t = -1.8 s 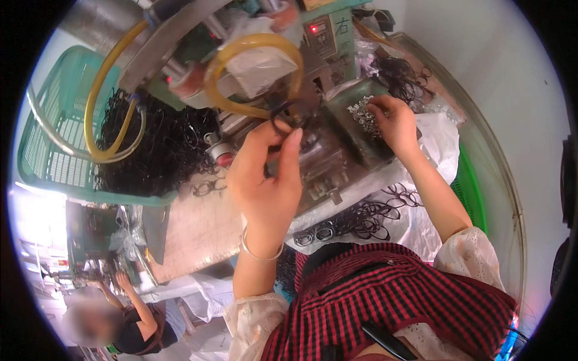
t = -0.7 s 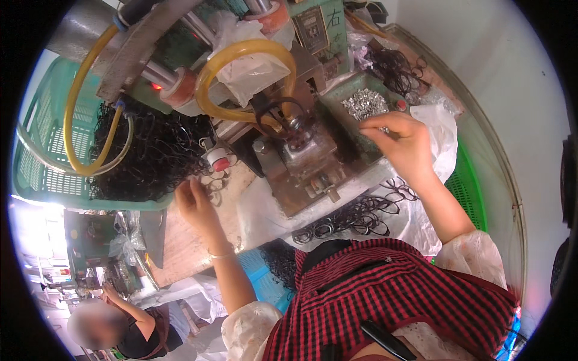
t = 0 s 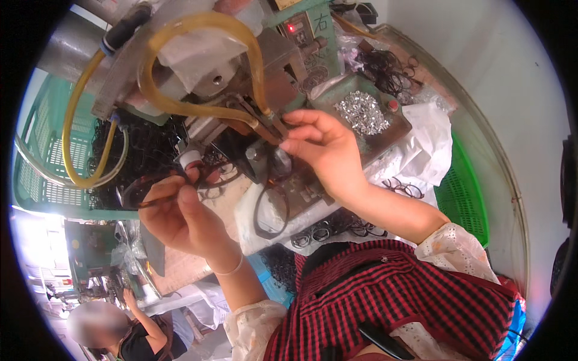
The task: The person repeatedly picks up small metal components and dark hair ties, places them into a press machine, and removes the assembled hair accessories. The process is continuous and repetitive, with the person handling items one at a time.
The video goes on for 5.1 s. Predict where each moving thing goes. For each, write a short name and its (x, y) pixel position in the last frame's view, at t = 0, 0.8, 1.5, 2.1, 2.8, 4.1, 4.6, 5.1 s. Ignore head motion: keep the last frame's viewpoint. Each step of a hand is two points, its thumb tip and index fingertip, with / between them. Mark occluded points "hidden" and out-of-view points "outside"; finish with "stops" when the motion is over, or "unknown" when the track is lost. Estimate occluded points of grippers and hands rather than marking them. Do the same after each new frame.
dark eyeglass frame: (181, 183) (273, 116) (276, 124) (276, 124) (276, 124) hidden hidden hidden
dark eyeglass frame: hidden (199, 199) (202, 197) (223, 196) (168, 175) (211, 202) (265, 121) (270, 122)
left hand: (180, 189)/(167, 189) (278, 137)/(268, 133) (209, 200)/(207, 194) (222, 195)/(222, 195) (168, 181)/(158, 177) (222, 193)/(201, 188) (279, 139)/(271, 137) (200, 218)/(192, 213)
right hand: (287, 149)/(288, 118) (361, 110)/(360, 105) (358, 110)/(354, 101) (352, 122)/(348, 116) (307, 116)/(304, 96) (318, 147)/(304, 115) (359, 107)/(362, 101) (369, 111)/(371, 106)

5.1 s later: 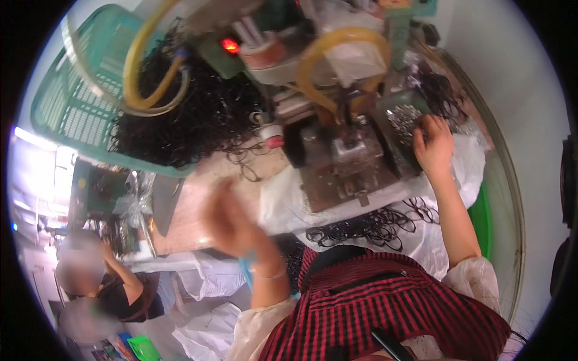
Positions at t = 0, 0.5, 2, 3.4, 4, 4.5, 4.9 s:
dark eyeglass frame: hidden (240, 150) (318, 117) (337, 109) hidden hidden hidden
dark eyeglass frame: hidden hidden hidden (247, 155) (241, 166) (324, 127) (347, 109)
left hand: (236, 186)/(229, 178) (251, 148)/(250, 148) (333, 134)/(325, 125) (236, 151)/(239, 146) (206, 172)/(193, 164) (328, 142)/(320, 135) (345, 134)/(337, 123)
right hand: (419, 128)/(422, 124) (422, 128)/(423, 120) (413, 118)/(417, 114) (384, 130)/(381, 118) (357, 144)/(355, 111) (411, 126)/(415, 122) (416, 121)/(416, 114)

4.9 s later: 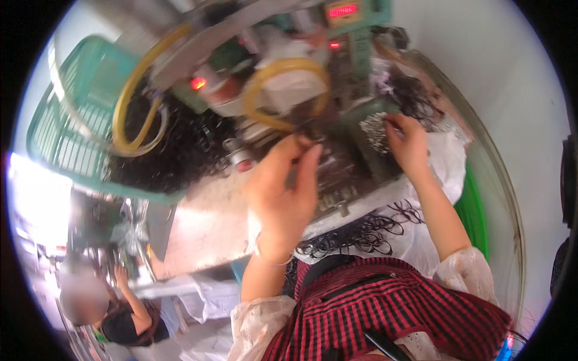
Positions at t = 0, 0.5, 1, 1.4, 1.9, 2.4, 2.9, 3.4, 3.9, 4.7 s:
dark eyeglass frame: hidden hidden hidden (218, 188) (213, 215) (302, 130) (320, 129) (320, 129) (320, 129) hidden
dark eyeglass frame: hidden hidden hidden hidden hidden hidden (205, 196) (207, 193) (230, 184) (221, 196)
left hand: (313, 150)/(304, 141) (222, 143)/(222, 141) (222, 195)/(217, 198) (215, 190)/(214, 185) (207, 215)/(194, 200) (310, 150)/(300, 140) (192, 205)/(186, 203) (218, 188)/(217, 183) (220, 182)/(218, 180) (202, 200)/(185, 185)
right hand: (390, 126)/(390, 120) (400, 138)/(397, 130) (392, 151)/(387, 142) (332, 149)/(332, 125) (368, 162)/(364, 134) (388, 129)/(390, 124) (398, 134)/(399, 128) (405, 142)/(404, 139) (331, 143)/(329, 116) (331, 151)/(326, 120)

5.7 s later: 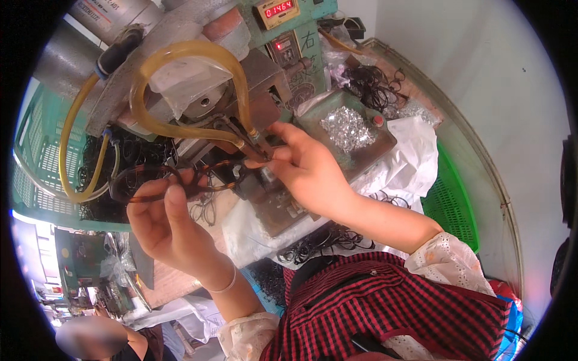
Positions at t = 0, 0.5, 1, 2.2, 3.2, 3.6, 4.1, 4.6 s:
dark eyeglass frame: (176, 180) (244, 150) (262, 138) (256, 143) hidden hidden hidden hidden
dark eyeglass frame: hidden hidden hidden (198, 210) (246, 149) (255, 142) stops
dark eyeglass frame: hidden hidden hidden hidden hidden hidden (201, 198) (182, 205)
left hand: (169, 188)/(160, 185) (257, 164)/(248, 162) (252, 181)/(242, 178) (194, 206)/(193, 202) (258, 161)/(248, 158) (206, 215)/(200, 209) (208, 203)/(204, 199) (195, 209)/(190, 206)
right hand: (276, 167)/(272, 129) (339, 127)/(338, 120) (322, 125)/(325, 116) (288, 151)/(282, 133) (342, 132)/(342, 126) (347, 123)/(345, 117) (351, 122)/(348, 115) (295, 146)/(290, 121)

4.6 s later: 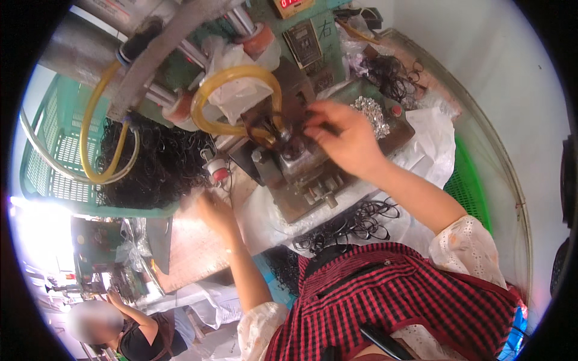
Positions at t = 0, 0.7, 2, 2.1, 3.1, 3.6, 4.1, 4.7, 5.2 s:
dark eyeglass frame: (201, 191) (226, 186) (317, 110) (317, 110) hidden hidden hidden hidden hidden
dark eyeglass frame: hidden hidden (230, 194) (227, 201) (233, 185) (269, 129) (274, 130) (274, 130) hidden
dark eyeglass frame: hidden hidden hidden hidden hidden hidden hidden (216, 206) (186, 201)
left hand: (214, 195)/(209, 192) (232, 187)/(221, 182) (238, 197)/(235, 198) (235, 203)/(233, 203) (239, 187)/(229, 182) (282, 144)/(272, 135) (219, 182)/(216, 175) (224, 210)/(223, 208) (184, 206)/(175, 197)
right hand: (314, 134)/(308, 109) (355, 128)/(351, 109) (394, 117)/(391, 111) (396, 125)/(392, 118) (360, 125)/(356, 107) (369, 112)/(370, 107) (378, 118)/(376, 109) (342, 137)/(335, 130) (300, 144)/(294, 113)

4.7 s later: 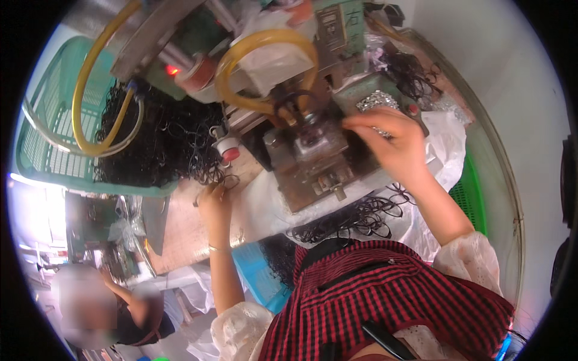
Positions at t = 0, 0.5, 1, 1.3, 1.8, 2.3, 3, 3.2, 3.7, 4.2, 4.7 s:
dark eyeglass frame: (217, 188) (188, 180) (275, 140) (296, 109) (300, 107) (300, 107) hidden hidden hidden hidden hidden
dark eyeglass frame: hidden hidden hidden hidden hidden (209, 170) (202, 173) (197, 188) (293, 111) (300, 107) (300, 107)
dark eyeglass frame: hidden hidden hidden hidden hidden hidden hidden hidden (210, 185) (210, 185) (199, 179)
left hand: (224, 192)/(224, 190) (187, 185)/(177, 175) (287, 146)/(278, 144) (303, 124)/(294, 119) (197, 175)/(193, 169) (215, 169)/(212, 163) (194, 177)/(193, 174) (192, 187)/(188, 184) (302, 131)/(292, 122) (215, 202)/(198, 197) (208, 191)/(212, 191)
right hand: (360, 127)/(353, 120) (316, 130)/(313, 96) (386, 118)/(387, 109) (385, 110)/(386, 104) (386, 109)/(386, 99) (415, 127)/(412, 118) (316, 129)/(313, 97) (340, 125)/(331, 102) (384, 104)/(387, 101) (397, 114)/(395, 108) (389, 116)/(385, 108)

